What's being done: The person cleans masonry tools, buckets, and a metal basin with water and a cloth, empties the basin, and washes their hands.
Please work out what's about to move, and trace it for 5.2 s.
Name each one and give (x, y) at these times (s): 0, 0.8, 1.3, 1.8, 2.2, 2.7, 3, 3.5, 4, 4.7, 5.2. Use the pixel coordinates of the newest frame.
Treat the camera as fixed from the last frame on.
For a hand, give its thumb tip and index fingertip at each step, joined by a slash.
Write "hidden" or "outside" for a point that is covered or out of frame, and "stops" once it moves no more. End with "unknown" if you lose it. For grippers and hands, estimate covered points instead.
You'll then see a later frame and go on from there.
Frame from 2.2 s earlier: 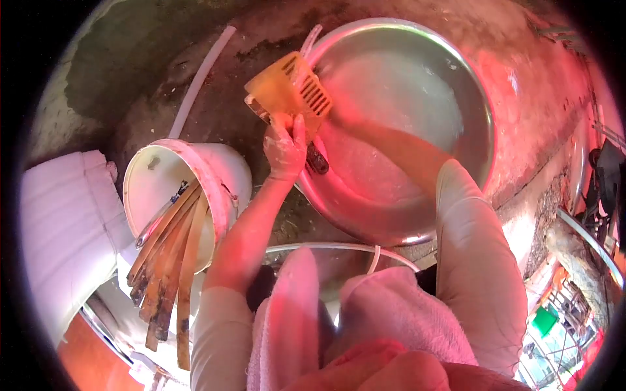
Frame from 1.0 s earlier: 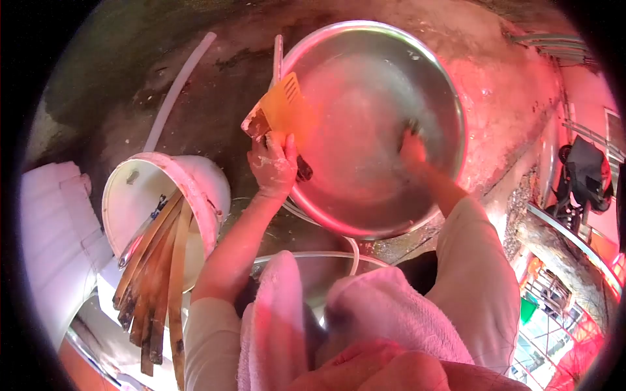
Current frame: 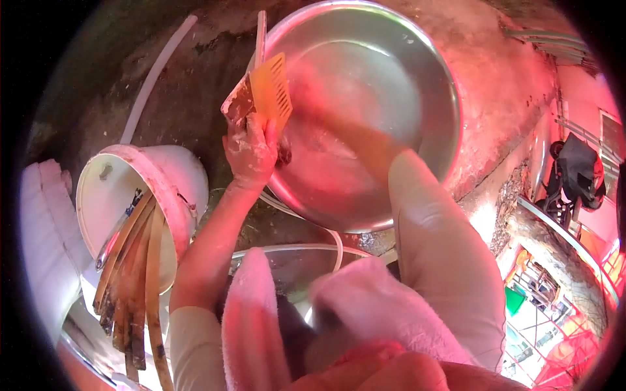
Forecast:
large metal basin: (354, 115) (354, 115) (354, 115) (354, 115) (354, 115) (354, 115) (377, 131) (422, 156) (501, 119) (529, 149) (421, 172)
yellow slotted plastic scraper: (271, 94) (271, 92) (277, 95) (274, 97) (272, 96) (270, 91) (261, 93) (250, 166) (415, 326) (419, 306) (374, 386)
dark-handled putty knife: (259, 127) (257, 122) (259, 120) (261, 121) (259, 122) (264, 125) (265, 131) (279, 212) (382, 299) (388, 296) (379, 330)
dirty dark cloth: (298, 98) (397, 73) (356, 47) (330, 170) (317, 101) (350, 97) (337, 195) (353, 218) (547, 142) (465, 199) (384, 243)
translucent water hose: (279, 205) (279, 204) (280, 204) (291, 213) (289, 211) (295, 218) (302, 229) (328, 315) (398, 374) (405, 364) (396, 378)
left hand: (272, 120)/(258, 118) (269, 120)/(261, 121) (272, 121)/(263, 122) (274, 125)/(263, 124) (272, 122)/(261, 121) (275, 121)/(264, 119) (267, 124)/(255, 122) (254, 219)/(236, 214) (384, 352)/(352, 337) (394, 332)/(369, 328) (354, 388)/(329, 373)
right hand: (288, 92)/(282, 90) (390, 84)/(392, 75) (364, 60)/(363, 47) (336, 171)/(329, 160) (320, 99)/(319, 84) (349, 105)/(351, 95) (325, 204)/(319, 185) (354, 234)/(342, 210) (534, 144)/(540, 122) (551, 192)/(557, 180) (387, 259)/(379, 246)

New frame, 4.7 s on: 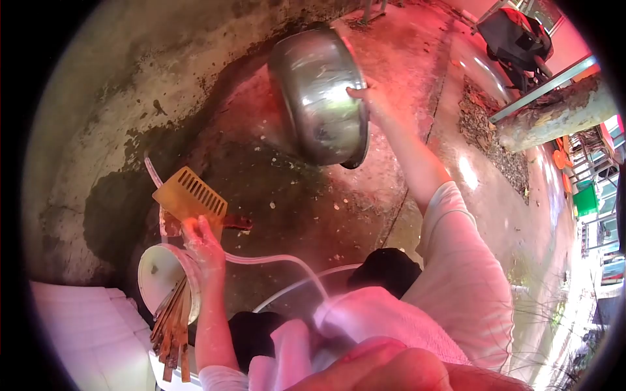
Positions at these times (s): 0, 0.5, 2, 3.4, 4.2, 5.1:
large metal basin: (319, 98) (269, 177) (271, 193) stops
yellow slotted plastic scraper: (192, 200) (174, 214) (242, 208) (180, 272) stops
dark-handled putty knife: (225, 222) (215, 230) (267, 207) (258, 195) (275, 197) (143, 273)
dirty dark cloth: (284, 166) (273, 223) (295, 216) (293, 210) (318, 172) (300, 189)
translucent water hose: (259, 260) (249, 268) (272, 264) (258, 264) stops
left hand: (202, 218)/(200, 223) (184, 233)/(188, 241) (237, 223)/(238, 219) (161, 275)/(153, 274) (286, 196)/(286, 189) (154, 270)/(148, 265)
right hand: (344, 93)/(342, 83) (291, 233)/(269, 225) (301, 219)/(297, 211) (298, 212)/(295, 203) (323, 172)/(322, 165) (298, 183)/(298, 177)

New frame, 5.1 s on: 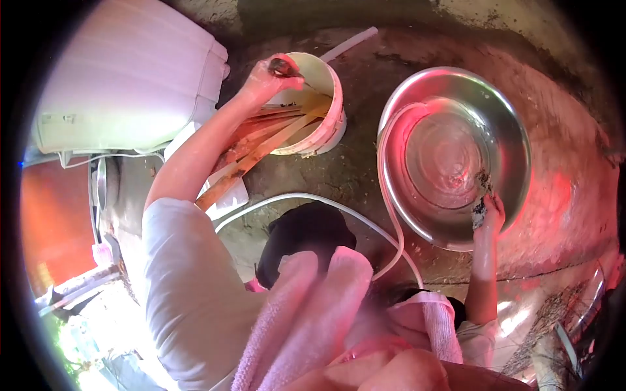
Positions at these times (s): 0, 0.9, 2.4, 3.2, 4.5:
dark-handled putty knife: (285, 71) hidden hidden (307, 109) (307, 109)
dirty dark cloth: (481, 198) (380, 140) hidden hidden hidden
left hand: (302, 82)/(299, 70) (304, 103)/(309, 87) (441, 112)/(442, 115) (456, 133)/(472, 150) (432, 142)/(430, 137)
right hand: (487, 196)/(490, 189) (394, 156)/(392, 138) (469, 176)/(469, 179) (459, 122)/(454, 124) (418, 170)/(419, 163)

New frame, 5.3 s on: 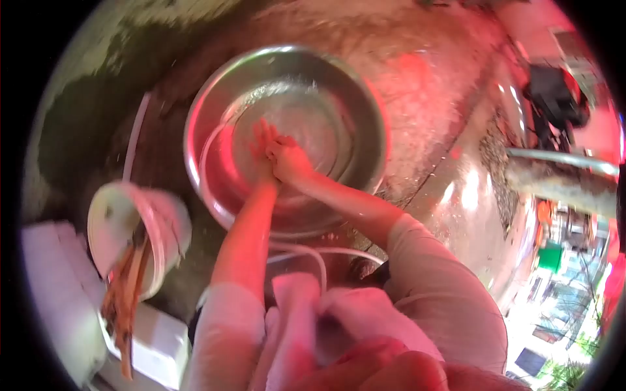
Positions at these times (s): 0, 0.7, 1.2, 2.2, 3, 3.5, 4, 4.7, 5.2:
left hand: (274, 147)/(270, 128) (283, 150)/(276, 131) (286, 153)/(280, 133) (288, 160)/(285, 138) (377, 116)/(376, 80) unknown
right hand: (272, 160)/(268, 157) (283, 160)/(283, 153) (282, 157)/(282, 155) (275, 142)/(272, 138) (385, 32)/(366, 28) unknown

